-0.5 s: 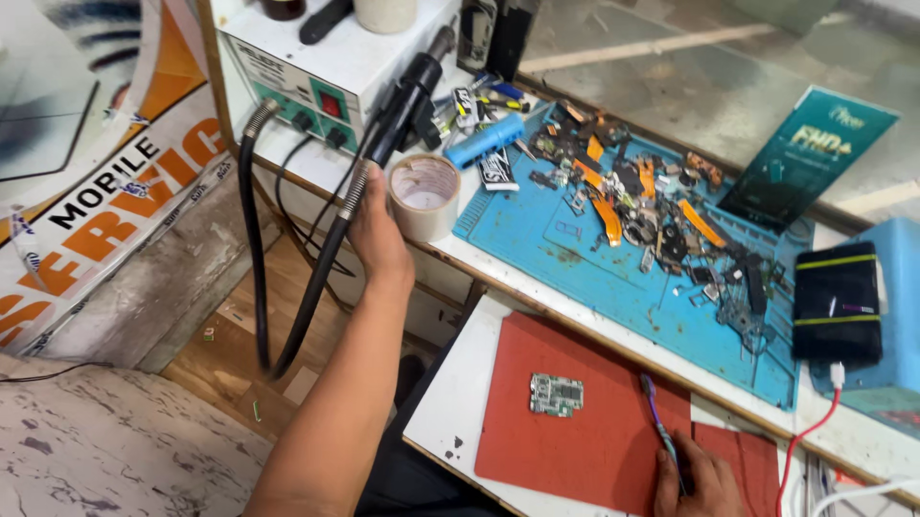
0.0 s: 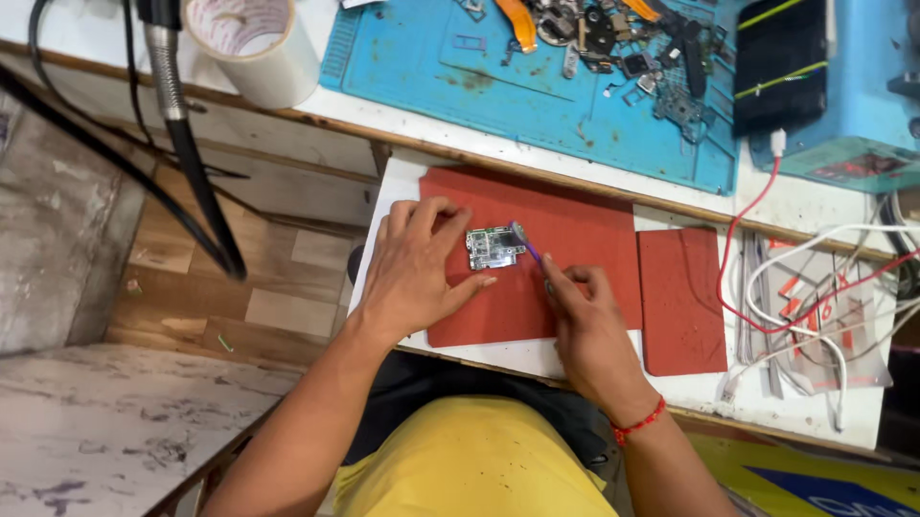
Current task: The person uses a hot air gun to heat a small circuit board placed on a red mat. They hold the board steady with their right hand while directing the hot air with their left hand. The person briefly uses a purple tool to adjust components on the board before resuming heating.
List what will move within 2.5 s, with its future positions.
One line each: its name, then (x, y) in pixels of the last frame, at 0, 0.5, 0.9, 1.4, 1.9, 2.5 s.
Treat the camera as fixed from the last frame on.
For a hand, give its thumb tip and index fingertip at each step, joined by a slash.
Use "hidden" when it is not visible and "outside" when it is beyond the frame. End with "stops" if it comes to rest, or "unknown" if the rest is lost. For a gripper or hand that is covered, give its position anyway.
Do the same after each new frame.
purple toothbrush: (535, 254) (522, 252) (537, 242) (528, 244) (513, 271) (506, 273)
left hand: (487, 275)/(467, 218) (492, 279)/(475, 231) (493, 275)/(470, 235) (496, 277)/(472, 241) (494, 282)/(473, 240) (492, 280)/(465, 227)
right hand: (567, 315)/(545, 264) (548, 312)/(523, 261) (549, 307)/(534, 261) (554, 308)/(535, 259) (553, 307)/(525, 264) (538, 318)/(509, 270)

